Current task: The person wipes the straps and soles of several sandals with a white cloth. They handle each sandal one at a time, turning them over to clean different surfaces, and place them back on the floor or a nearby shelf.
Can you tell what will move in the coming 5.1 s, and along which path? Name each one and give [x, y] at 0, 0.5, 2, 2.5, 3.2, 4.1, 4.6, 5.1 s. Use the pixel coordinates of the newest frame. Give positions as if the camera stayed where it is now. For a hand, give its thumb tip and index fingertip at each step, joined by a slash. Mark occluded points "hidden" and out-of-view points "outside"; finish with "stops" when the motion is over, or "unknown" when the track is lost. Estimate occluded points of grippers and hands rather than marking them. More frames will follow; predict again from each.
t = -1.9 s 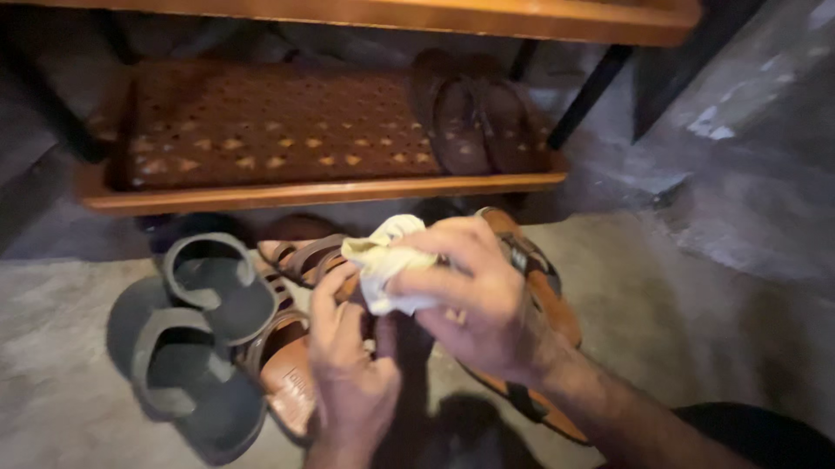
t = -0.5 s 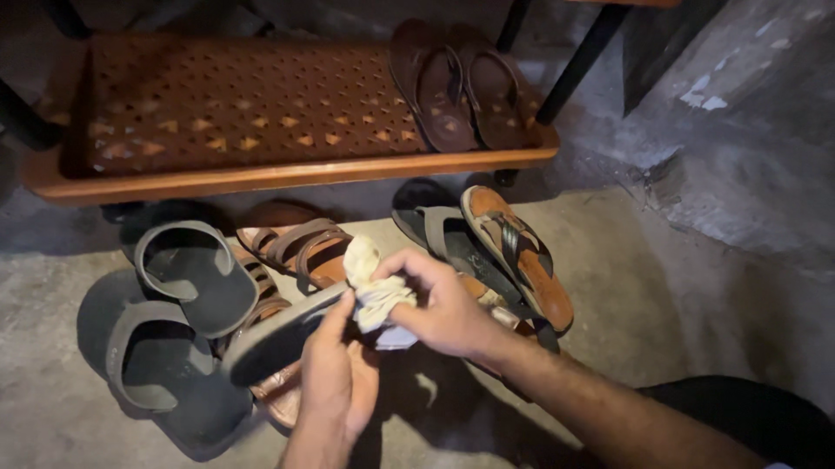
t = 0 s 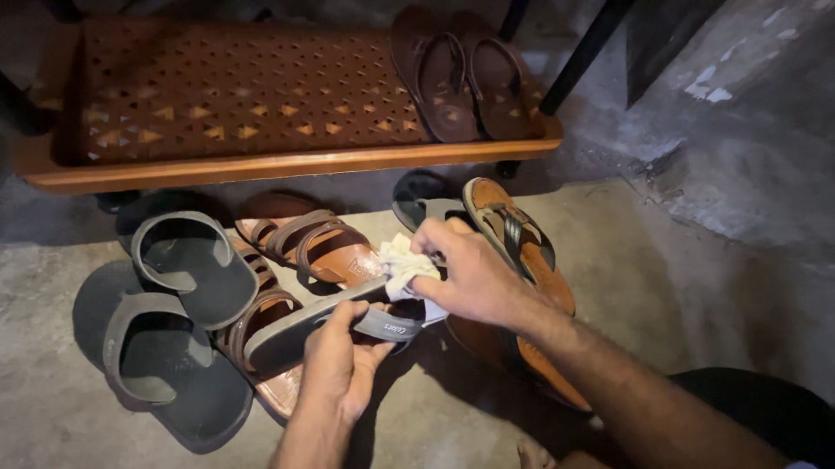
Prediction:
white cloth: [410, 271] [424, 240] [431, 237] [426, 256] [427, 232] [416, 275] [404, 267] [375, 272]
dark flip-flop with gray straps: [333, 323] [337, 311] [341, 316] [320, 330] [347, 334] [332, 304] [324, 322] [313, 359]
left hand: [360, 303]/[371, 294] [366, 301]/[386, 290] [381, 297]/[390, 284] [389, 302]/[390, 293] [411, 300]/[406, 284] [340, 277]/[354, 261] [346, 285]/[358, 274] [410, 298]/[392, 290]
right hand: [413, 282]/[418, 250] [437, 247]/[425, 217] [446, 241]/[432, 216] [430, 261]/[431, 237] [435, 245]/[426, 212] [411, 275]/[412, 249] [411, 279]/[407, 243] [406, 278]/[388, 254]

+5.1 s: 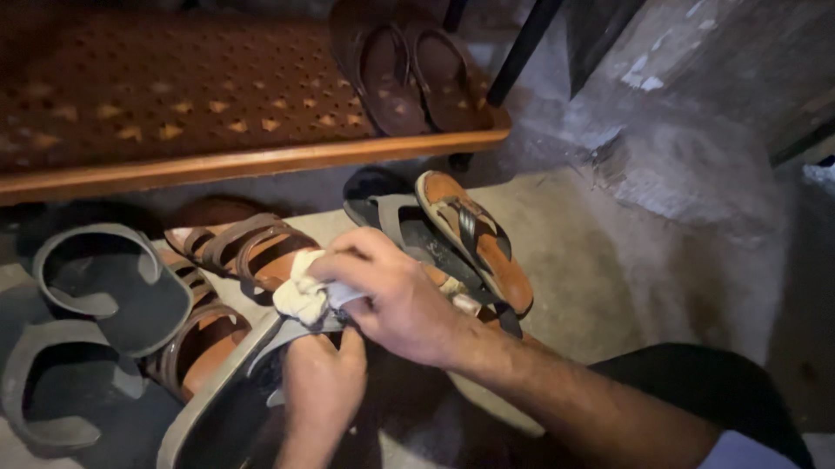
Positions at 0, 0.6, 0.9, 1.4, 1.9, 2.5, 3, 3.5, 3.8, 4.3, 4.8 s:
white cloth: [311, 290] [337, 269] [348, 263] [348, 298] [316, 284] [343, 278] [365, 263] [378, 267] [357, 275] [341, 290] [362, 306]
dark flip-flop with gray straps: [248, 391] [242, 375] [242, 370] [230, 348] [235, 372] [229, 307] [300, 258] [329, 251] [309, 254] [336, 278] [344, 284]
left hand: [354, 313]/[335, 305] [339, 303]/[332, 310] [329, 308]/[321, 338] [285, 286]/[291, 286] [339, 307]/[326, 331] [333, 331]/[326, 338] [330, 317]/[316, 298] [289, 293]/[275, 306] [286, 299]/[265, 313] [295, 302]/[275, 312] [319, 304]/[296, 310]
right hand: [347, 293]/[324, 269] [361, 280]/[344, 252] [370, 273]/[348, 246] [348, 294]/[347, 273] [340, 295]/[325, 270] [335, 278]/[332, 261] [354, 271]/[358, 252] [364, 257]/[366, 250] [361, 277]/[361, 258] [354, 295]/[335, 269] [358, 294]/[350, 270]

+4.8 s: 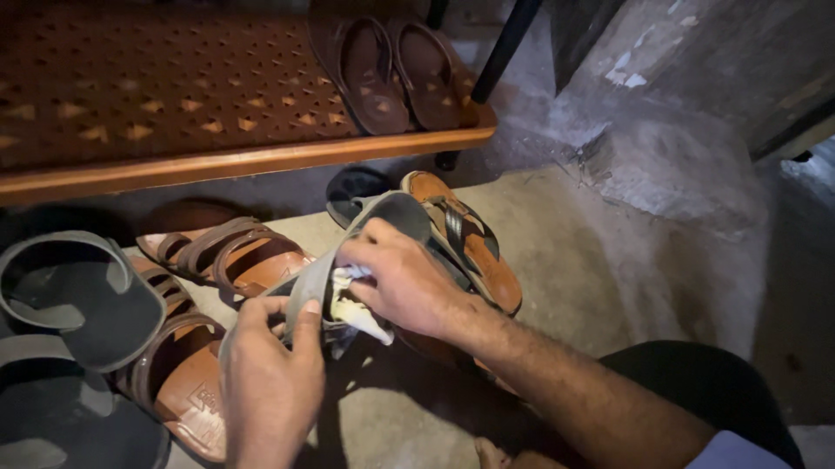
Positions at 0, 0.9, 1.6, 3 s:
white cloth: [355, 302] [363, 342] [361, 300] [378, 225]
dark flip-flop with gray straps: [337, 280] [360, 280] [339, 287] [339, 296]
left hand: [311, 301]/[287, 308] [330, 313]/[319, 319] [306, 308]/[296, 318] [315, 330]/[282, 325]
right hand: [351, 290]/[342, 266] [348, 323]/[354, 338] [353, 293]/[345, 269] [381, 251]/[370, 227]

